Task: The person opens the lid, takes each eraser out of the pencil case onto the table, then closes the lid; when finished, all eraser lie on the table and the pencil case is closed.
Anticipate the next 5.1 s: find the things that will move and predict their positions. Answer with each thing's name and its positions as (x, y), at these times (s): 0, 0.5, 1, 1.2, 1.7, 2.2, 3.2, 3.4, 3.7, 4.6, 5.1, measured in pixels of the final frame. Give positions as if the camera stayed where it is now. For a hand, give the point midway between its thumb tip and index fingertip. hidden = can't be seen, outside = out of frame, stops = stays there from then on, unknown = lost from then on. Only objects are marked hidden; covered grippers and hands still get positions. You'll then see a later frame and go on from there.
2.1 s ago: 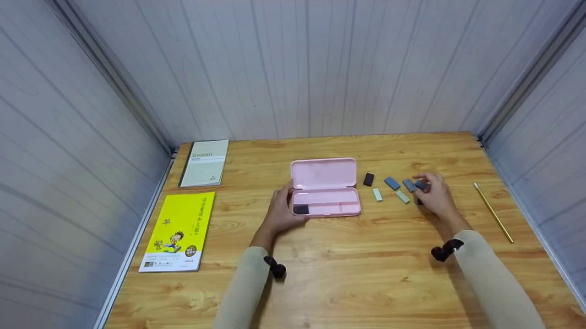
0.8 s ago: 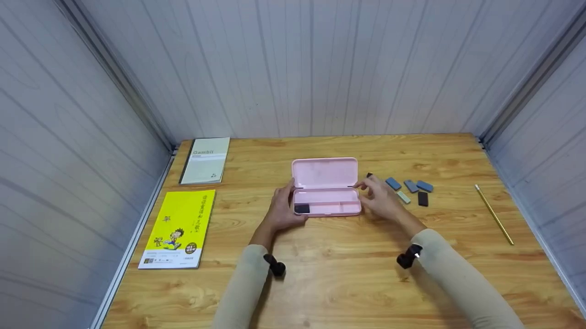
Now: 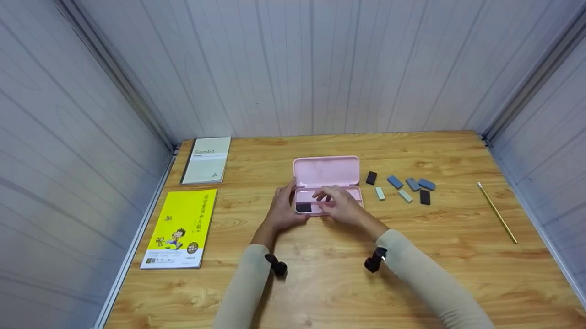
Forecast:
black eraser: (304, 207) (304, 207) (304, 207) (304, 207) (304, 207) (304, 209) (308, 206) (309, 202) (313, 198) (356, 191) (379, 194)
right hand: (313, 200) (307, 204) (309, 203) (310, 203) (306, 204) (299, 211) (308, 206) (307, 202) (312, 198) (355, 191) (377, 192)

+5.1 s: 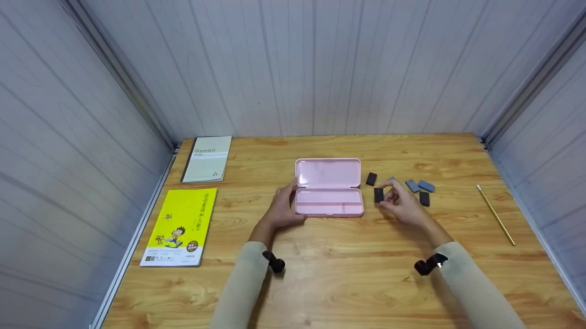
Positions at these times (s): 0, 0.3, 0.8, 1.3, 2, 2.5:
black eraser: (379, 195) (389, 198) stops
right hand: (377, 193) (388, 197) (390, 199) (391, 196) (381, 187) (366, 174)

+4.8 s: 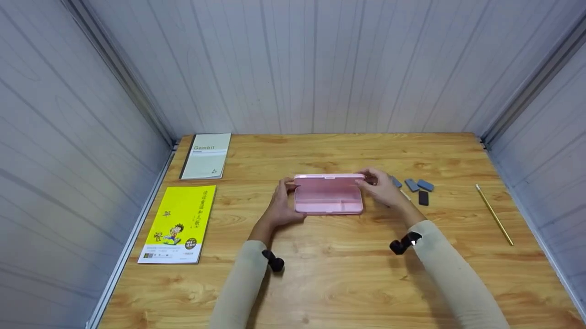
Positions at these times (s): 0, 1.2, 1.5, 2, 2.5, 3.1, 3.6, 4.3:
right hand: (353, 176) (348, 198) (347, 201) stops

